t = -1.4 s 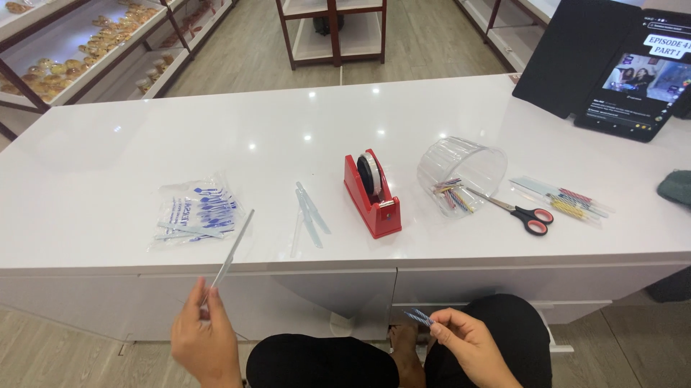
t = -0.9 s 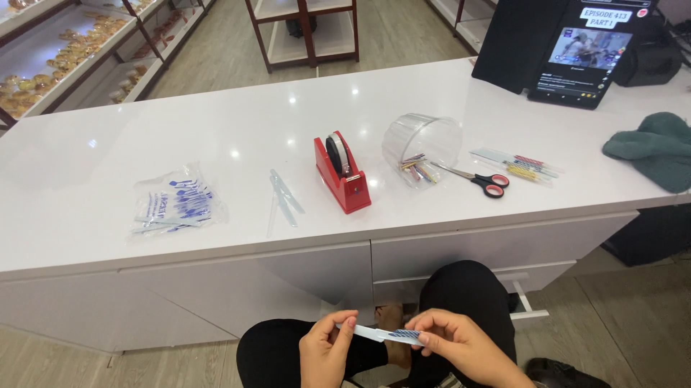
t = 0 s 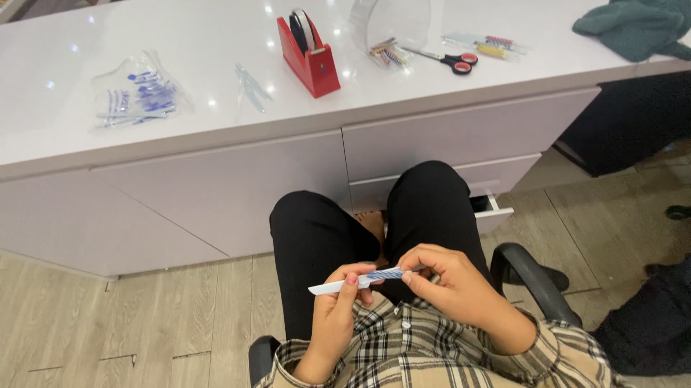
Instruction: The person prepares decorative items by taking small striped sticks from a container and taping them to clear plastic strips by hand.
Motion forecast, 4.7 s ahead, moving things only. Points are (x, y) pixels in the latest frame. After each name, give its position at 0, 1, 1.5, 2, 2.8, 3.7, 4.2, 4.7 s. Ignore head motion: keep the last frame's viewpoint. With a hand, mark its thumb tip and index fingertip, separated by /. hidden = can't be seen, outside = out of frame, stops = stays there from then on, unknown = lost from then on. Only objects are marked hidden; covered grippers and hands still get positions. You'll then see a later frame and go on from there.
pale blue plastic cake knife: (363, 281) (368, 294) (367, 293) (370, 294) (370, 302) (371, 301) (371, 298) (375, 295)
bunch of blue-and-white striped candles: (388, 275) (393, 290) (384, 290) (384, 292) (383, 298) (382, 299) (383, 296) (387, 293)
left hand: (353, 272)/(375, 268) (384, 287)/(384, 290) (381, 287)/(383, 288) (384, 290)/(383, 289) (385, 299)/(385, 296) (386, 305)/(386, 297) (375, 299)/(387, 292) (366, 295)/(391, 290)
right hand: (403, 274)/(399, 278) (403, 294)/(406, 293) (401, 296)/(390, 280) (405, 294)/(396, 278) (403, 296)/(391, 287) (402, 306)/(398, 289) (400, 298)/(398, 286) (405, 292)/(405, 283)

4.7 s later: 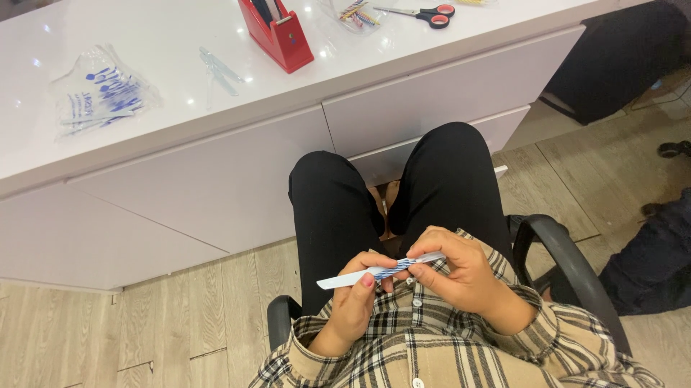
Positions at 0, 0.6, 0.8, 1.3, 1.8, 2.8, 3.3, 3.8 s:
left hand: (370, 274)/(395, 266) (373, 274)/(393, 266) (375, 278)/(392, 266) (388, 278)/(390, 267) (388, 279)/(390, 269) (393, 279)/(395, 268) stops
right hand: (411, 265)/(409, 257) (409, 269)/(410, 259) (409, 269)/(410, 259) (405, 272)/(401, 255) (404, 275)/(398, 263) (401, 278)/(401, 268) stops

